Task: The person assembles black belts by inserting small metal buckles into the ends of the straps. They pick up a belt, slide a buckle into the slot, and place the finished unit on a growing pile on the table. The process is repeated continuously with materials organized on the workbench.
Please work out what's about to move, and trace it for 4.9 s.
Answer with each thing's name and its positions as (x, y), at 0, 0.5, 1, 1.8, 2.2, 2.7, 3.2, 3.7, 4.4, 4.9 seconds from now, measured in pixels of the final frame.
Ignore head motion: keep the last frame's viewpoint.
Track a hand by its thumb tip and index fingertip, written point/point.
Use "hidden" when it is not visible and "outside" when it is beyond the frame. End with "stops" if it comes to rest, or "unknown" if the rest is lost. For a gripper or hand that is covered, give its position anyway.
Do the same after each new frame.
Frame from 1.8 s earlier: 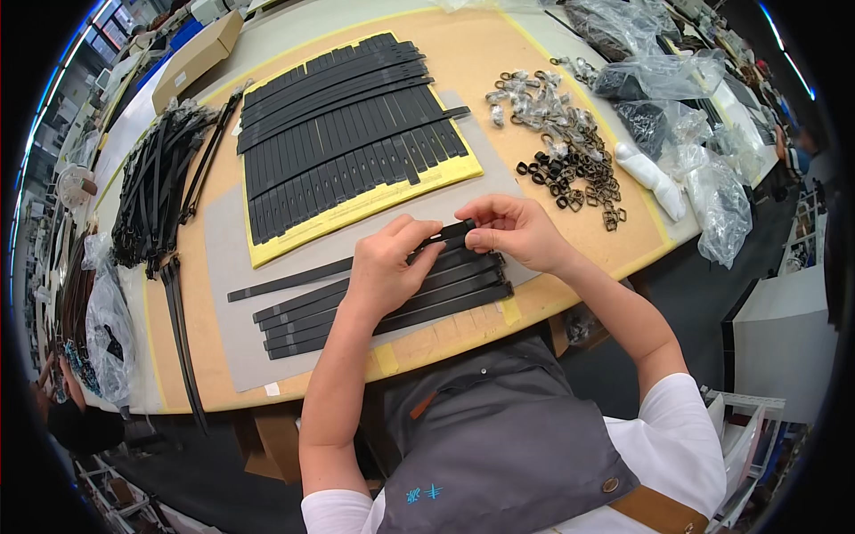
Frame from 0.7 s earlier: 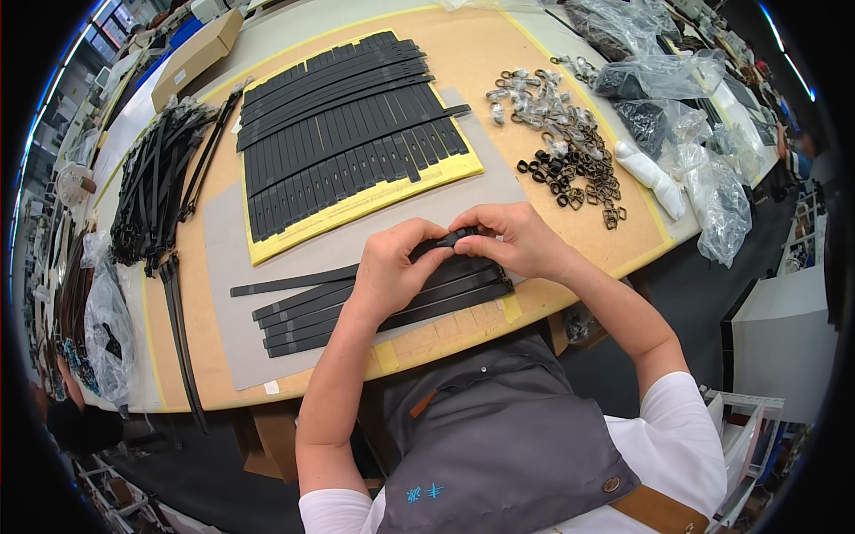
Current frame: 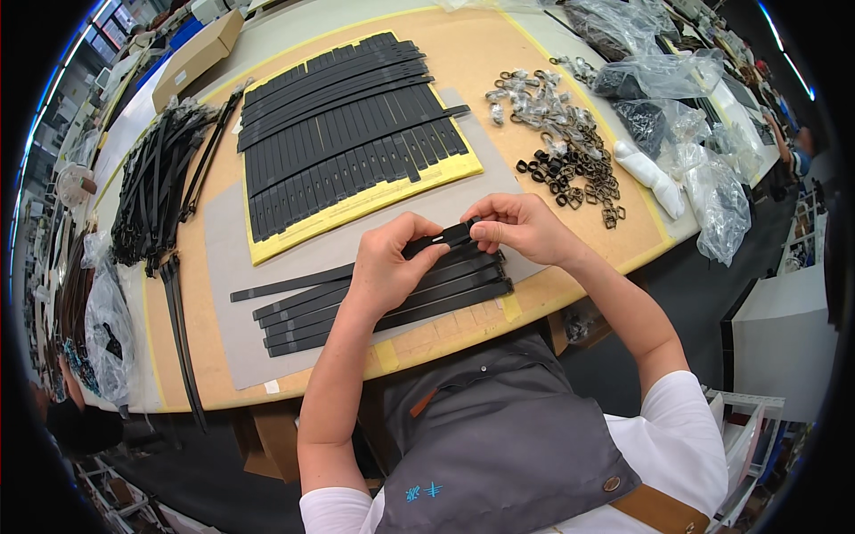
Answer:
small metal buckle: hidden hidden hidden hidden (600, 212) (602, 204) (596, 200) (501, 253) (465, 257) (456, 255)
left hand: (443, 250)/(433, 236) (454, 258)/(445, 234) (452, 256)/(444, 237) (441, 254)/(432, 242) (442, 254)/(434, 241) (440, 253)/(433, 239) (447, 258)/(439, 242) (458, 264)/(451, 249) (458, 273)/(451, 259) (455, 270)/(444, 256)
right hand: (473, 230)/(465, 224) (451, 251)/(448, 247) (458, 234)/(472, 246) (552, 200)/(552, 201) (600, 220)/(606, 213) (606, 205)/(609, 204) (599, 204)/(602, 203) (507, 247)/(508, 244) (475, 261)/(471, 253) (466, 257)/(467, 249)

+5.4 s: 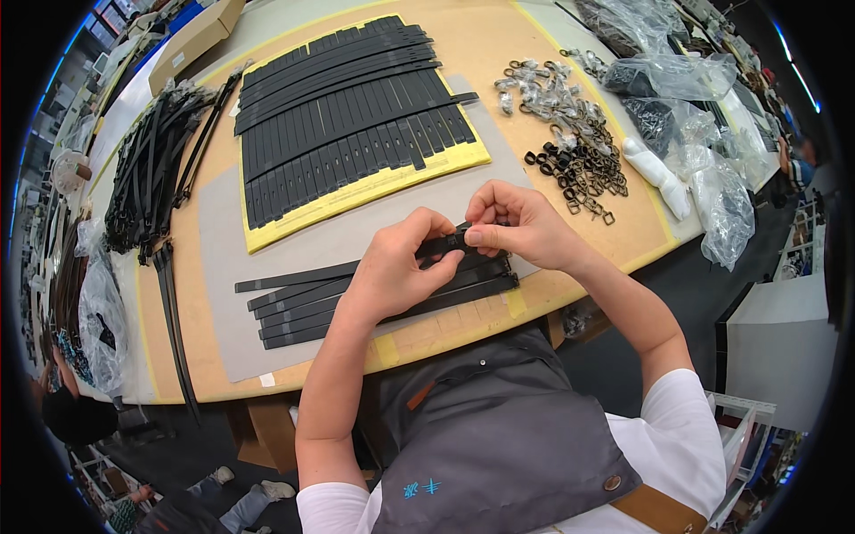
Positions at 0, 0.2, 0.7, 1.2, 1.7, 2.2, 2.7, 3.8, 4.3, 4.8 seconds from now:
black leather strap: (351, 268) (350, 270) (353, 273) (349, 274) (349, 275) (350, 274) (343, 276) (341, 267) (339, 261) (359, 244)
left hand: (458, 256)/(446, 234) (455, 251)/(443, 231) (455, 265)/(454, 246) (453, 259)/(442, 244) (454, 260)/(443, 244) (453, 262)/(445, 244) (458, 258)/(455, 239) (476, 257)/(447, 240) (470, 249)/(446, 228) (448, 227)/(444, 215)
right hand: (470, 229)/(471, 221) (509, 205)/(492, 208) (458, 250)/(458, 246) (462, 242)/(465, 251) (461, 246)/(467, 253) (460, 246)/(467, 253) (466, 241)/(475, 249) (467, 232)/(498, 239) (476, 219)/(500, 226) (472, 195)/(492, 193)

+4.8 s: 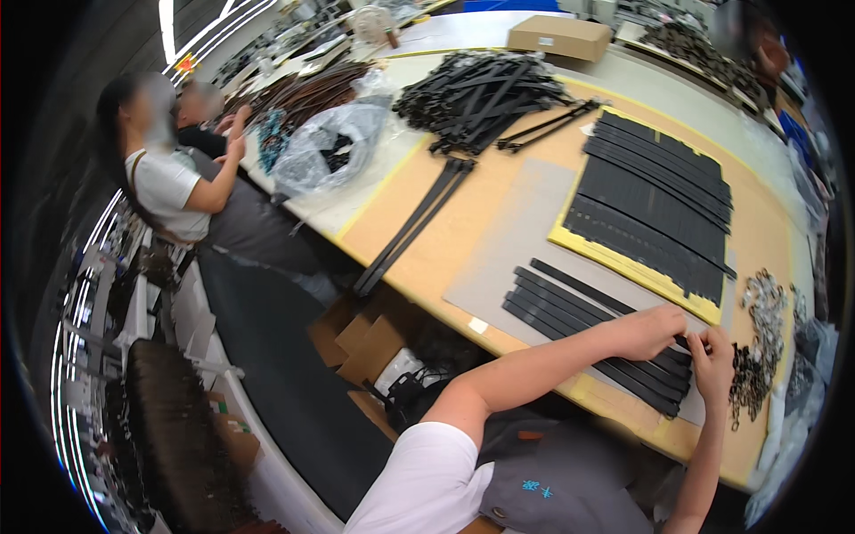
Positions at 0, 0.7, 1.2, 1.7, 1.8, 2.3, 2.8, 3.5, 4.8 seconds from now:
black leather strap: (612, 303) (610, 305) (604, 305) (605, 307) (614, 310) (594, 299) (597, 300) (625, 316) hidden
bunch of black buckled straps: (585, 318) (585, 318) (585, 318) (585, 318) (585, 318) (580, 330) (587, 331) (602, 340) (562, 389)
left hand: (670, 344)/(675, 335) (661, 333)/(665, 330) (656, 333)/(659, 330) (663, 337)/(666, 334) (662, 340)/(666, 336) (650, 312)/(659, 308) (630, 338)/(648, 318) (597, 361)/(613, 311) (519, 388)/(509, 372)
right hand: (694, 338)/(703, 347) (748, 387)/(736, 378) unknown

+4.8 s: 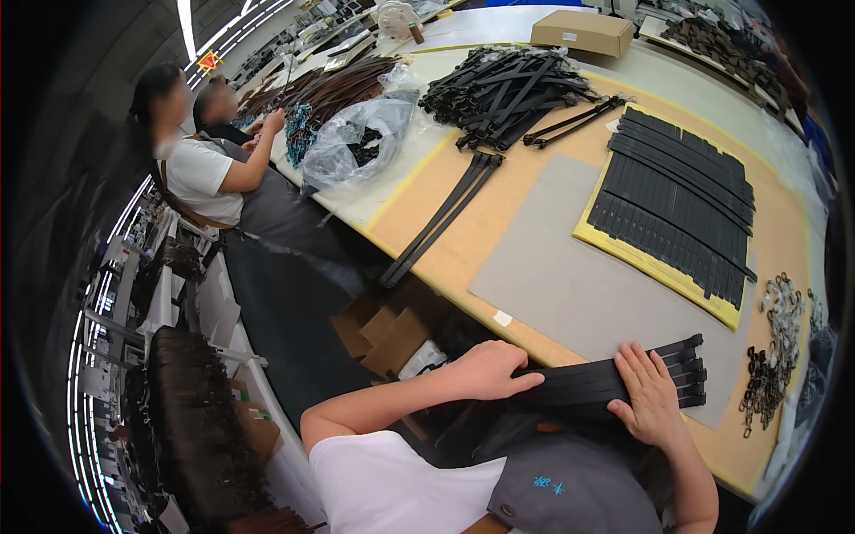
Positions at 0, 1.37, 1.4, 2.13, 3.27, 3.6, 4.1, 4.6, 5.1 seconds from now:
bunch of black buckled straps: (581, 387) (465, 274) (453, 259) (450, 217) (453, 200) (442, 200) (449, 200) stops
black leather strap: (681, 231) (681, 231) (681, 231) (681, 231) (681, 231) (681, 231) (681, 231) (681, 232) (646, 301)
left hand: (539, 385)/(530, 368) (476, 333)/(495, 323) (466, 306)/(485, 294) (444, 248)/(447, 244) (465, 217)/(436, 193) (453, 215)/(427, 193) (554, 211)/(534, 180) (615, 232)/(612, 202) (652, 275)/(683, 265)
right hand: (607, 405)/(621, 356) (623, 416)/(630, 377) (622, 414)/(629, 375) (622, 402)/(625, 373) (623, 399)/(625, 376) (621, 398)/(622, 377) (613, 399)/(616, 380) (746, 277)/(748, 268) (711, 351)/(691, 362)

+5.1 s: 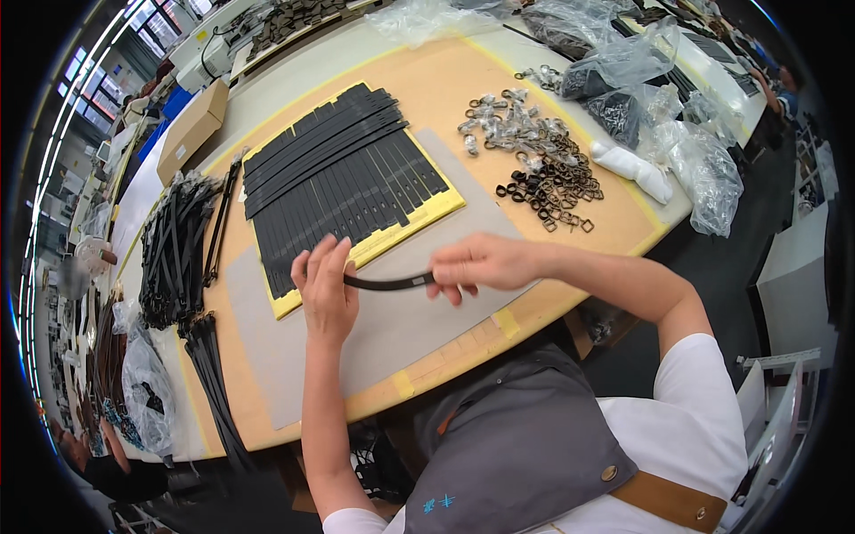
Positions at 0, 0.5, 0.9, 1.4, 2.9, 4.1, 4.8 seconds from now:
black leather strap: (374, 284) (377, 336) stops
small metal buckle: hidden hidden hidden hidden (551, 231) (505, 281) (466, 304)
black keeper loop: hidden hidden hidden (519, 197) (457, 295) hidden hidden
left hand: (344, 274)/(346, 245) (461, 318)/(459, 296) (454, 300)/(452, 282) (455, 301)/(452, 284) (463, 307)/(460, 280) (462, 308)/(455, 292) (465, 316)/(458, 302)
right hand: (438, 267)/(441, 289) (478, 301)/(481, 306) (558, 227)/(557, 222) (532, 200)/(533, 197) (457, 305)/(452, 294) (513, 275)/(514, 270) (477, 307)/(477, 302)

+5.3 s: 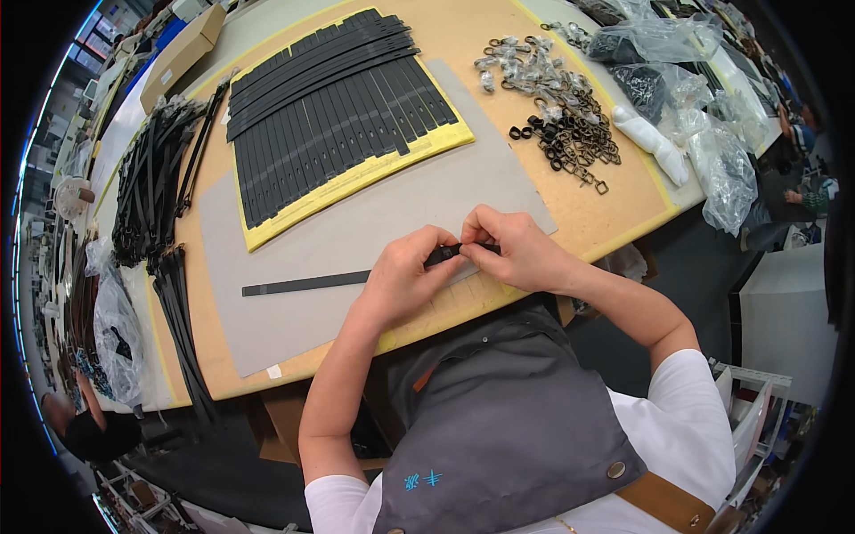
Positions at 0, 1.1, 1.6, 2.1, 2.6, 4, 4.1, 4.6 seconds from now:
black leather strap: (363, 276) (359, 283) (359, 280) (359, 285) (358, 285) (354, 275) (355, 275) (175, 340)
left hand: (458, 263)/(450, 247) (458, 267)/(452, 252) (464, 268)/(451, 243) (451, 270)/(444, 253) (452, 270)/(444, 253) (466, 283)/(457, 262) (460, 285)/(454, 263) (182, 301)/(174, 299)
right hand: (466, 249)/(471, 240) (464, 250)/(456, 247) (458, 256)/(458, 257) (463, 253)/(463, 256) (464, 253)/(465, 258) (465, 268)/(491, 273) (467, 269)/(497, 271) (473, 263)/(466, 250)

